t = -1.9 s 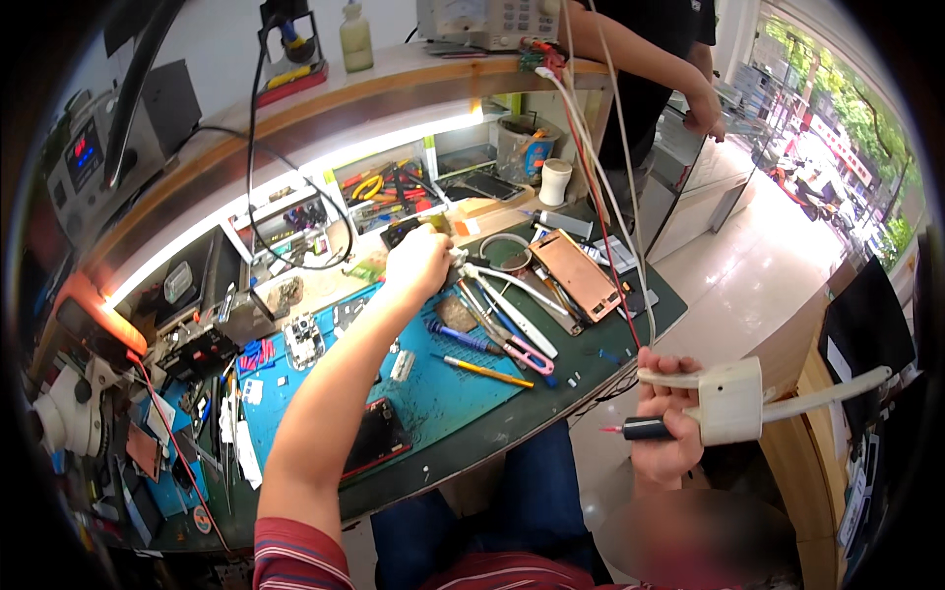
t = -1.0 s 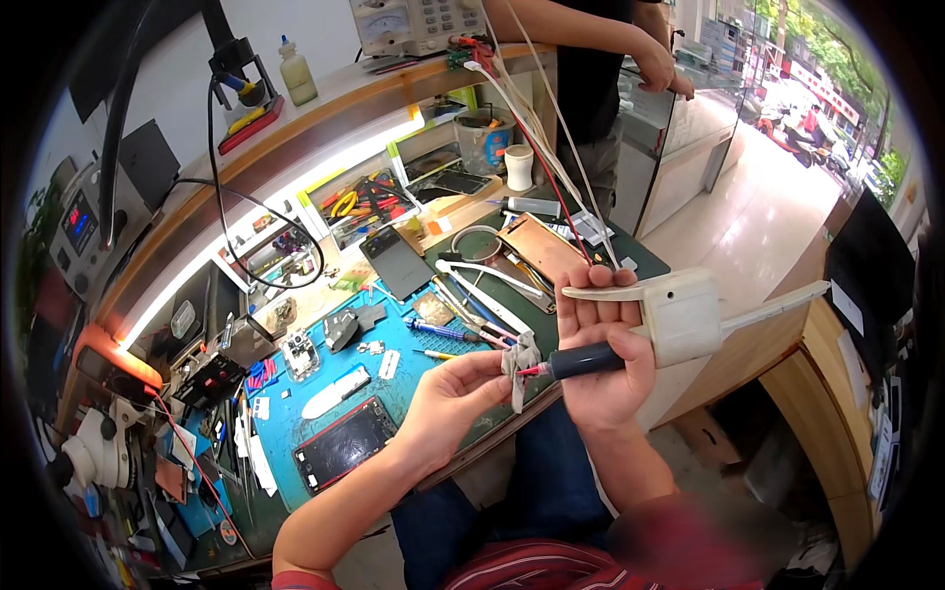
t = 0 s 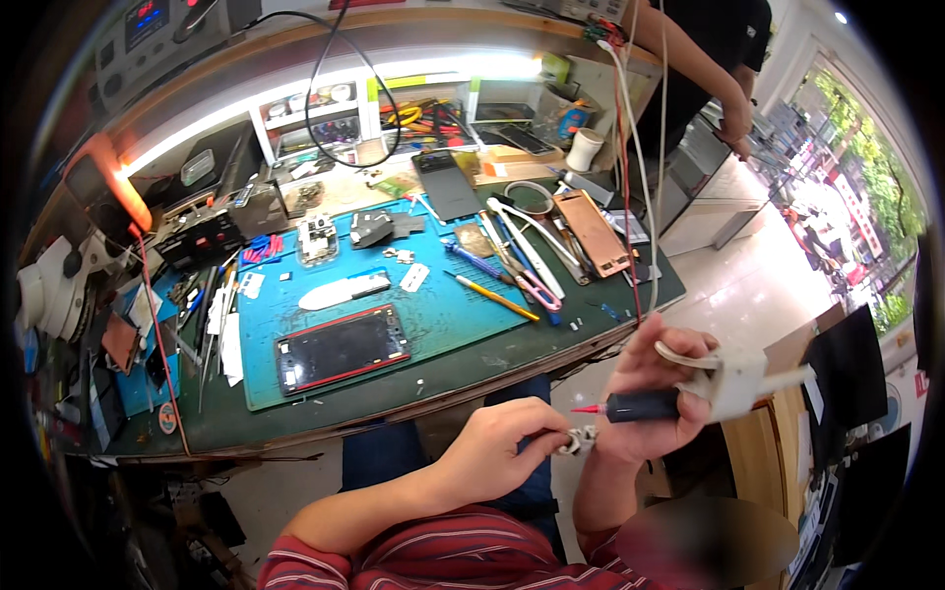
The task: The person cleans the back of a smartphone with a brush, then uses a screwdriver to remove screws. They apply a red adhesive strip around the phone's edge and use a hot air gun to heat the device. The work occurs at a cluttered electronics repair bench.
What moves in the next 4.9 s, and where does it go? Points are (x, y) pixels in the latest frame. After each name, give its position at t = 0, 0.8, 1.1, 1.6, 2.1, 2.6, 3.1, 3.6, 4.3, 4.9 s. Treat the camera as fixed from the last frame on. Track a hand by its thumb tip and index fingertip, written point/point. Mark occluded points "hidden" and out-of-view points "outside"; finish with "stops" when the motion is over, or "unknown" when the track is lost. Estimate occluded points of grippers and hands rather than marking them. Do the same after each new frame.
white glue dispenser gun with black cartridge and red tip: (731, 385) (734, 486) (733, 477) (692, 386) (655, 358) (632, 351) (536, 303) (454, 292) (437, 314) (425, 312)
black smartphone frame with red edges: (341, 348) (341, 348) (341, 348) (341, 348) (352, 344) (336, 361) (339, 401) stops
crumpled white wiping cloth: (579, 438) (590, 337) (571, 238) stops
left hand: (558, 434)/(564, 423) (571, 337)/(575, 328) (557, 296)/(565, 287) (308, 413)/(275, 332) (358, 383)/(342, 308) (362, 357)/(352, 335) (346, 381)/(358, 369) (347, 388)/(358, 375) (348, 378)/(364, 376) (349, 379)/(365, 378)
right hand: (684, 408)/(712, 341) (689, 448)/(746, 420) (684, 442)/(740, 404) (632, 408)/(641, 339) (589, 384)/(598, 301) (557, 374)/(571, 301) (455, 334)/(464, 259) (374, 325)/(384, 294) (370, 334)/(379, 318) (366, 342)/(373, 323)

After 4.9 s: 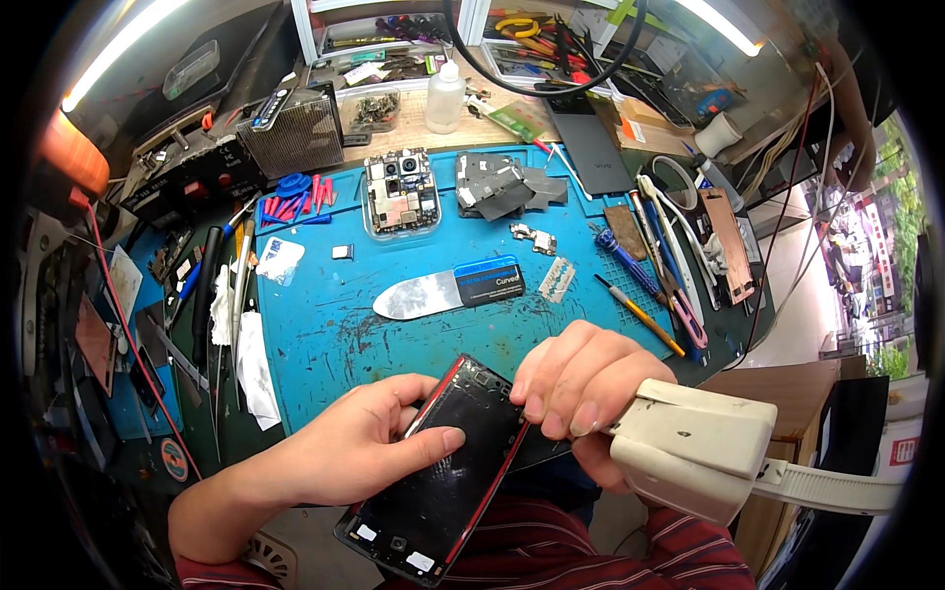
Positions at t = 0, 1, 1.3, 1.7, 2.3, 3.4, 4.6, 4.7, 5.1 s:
right hand: (567, 460)/(580, 428) (572, 472)/(577, 432) (571, 469)/(574, 434) (572, 474)/(576, 432) (571, 481)/(574, 437) (587, 498)/(573, 445) (579, 474)/(583, 440) (573, 458)/(585, 438) (611, 431)/(585, 436)

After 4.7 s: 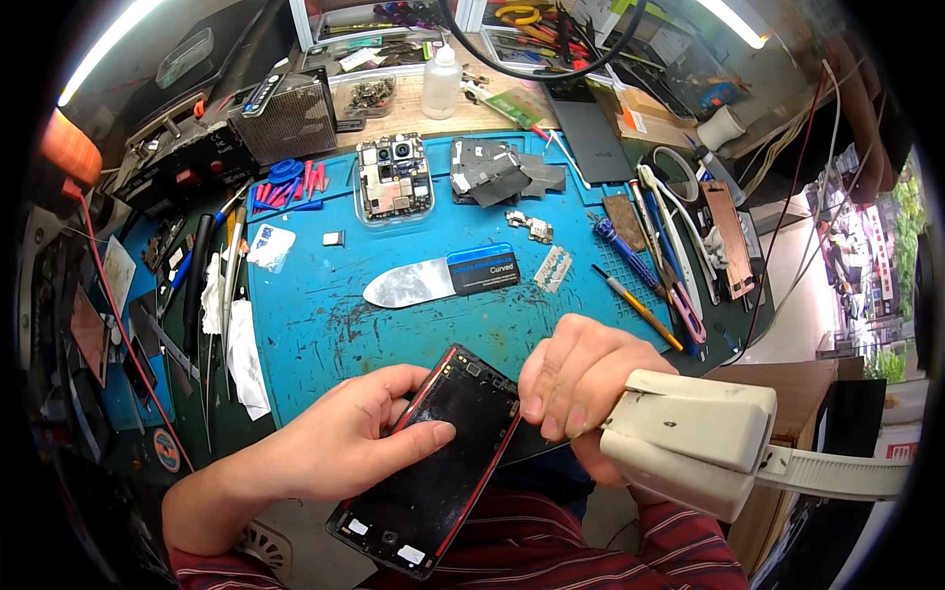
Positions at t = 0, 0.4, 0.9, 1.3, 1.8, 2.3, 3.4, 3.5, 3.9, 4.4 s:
white glue dispenser gun with black cartridge and red tip: (690, 442) (692, 438) (695, 437) (695, 436) (694, 439) (691, 441) (788, 416) (788, 414) (765, 400) (781, 401)
black smartphone frame with red edges: (427, 460) (427, 459) (428, 461) (427, 461) (426, 460) (425, 460) (434, 431) (440, 437) (433, 432) (466, 456)
left hand: (451, 429)/(453, 398) (449, 429)/(451, 397) (445, 429)/(449, 395) (444, 429)/(448, 395) (443, 427)/(447, 396) (443, 429)/(447, 394) (430, 411)/(428, 355) (414, 430)/(430, 377) (413, 461)/(420, 375) (421, 451)/(452, 421)
right hand: (564, 456)/(578, 435) (605, 429)/(578, 432) (610, 433)/(572, 433) (602, 437)/(571, 424) (578, 459)/(570, 424) (550, 459)/(574, 434) (709, 433)/(727, 330) (714, 419)/(724, 325) (702, 403)/(710, 331) (710, 409)/(733, 312)

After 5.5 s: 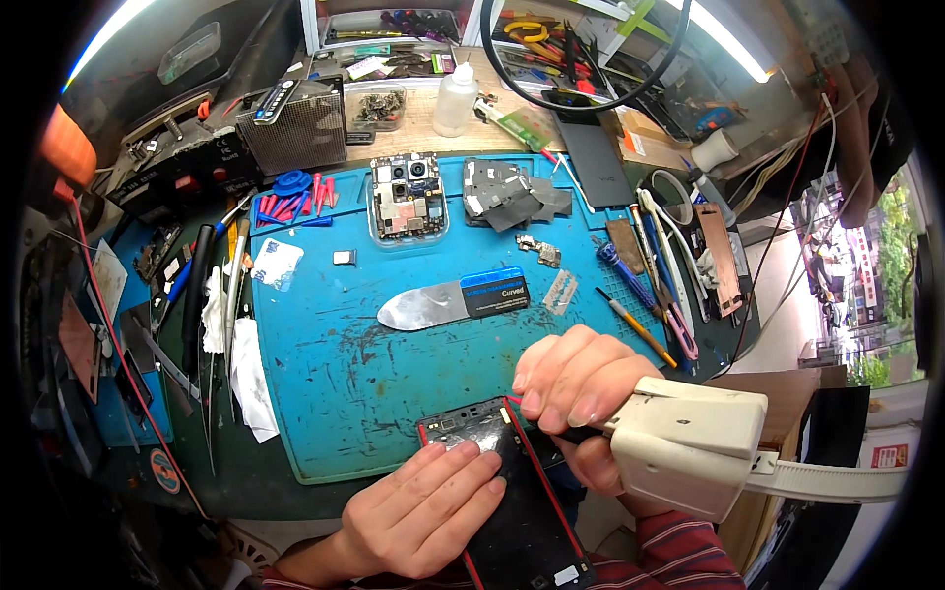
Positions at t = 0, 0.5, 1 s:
right hand: (580, 476)/(581, 417) (546, 456)/(563, 422) (553, 443)/(573, 429)

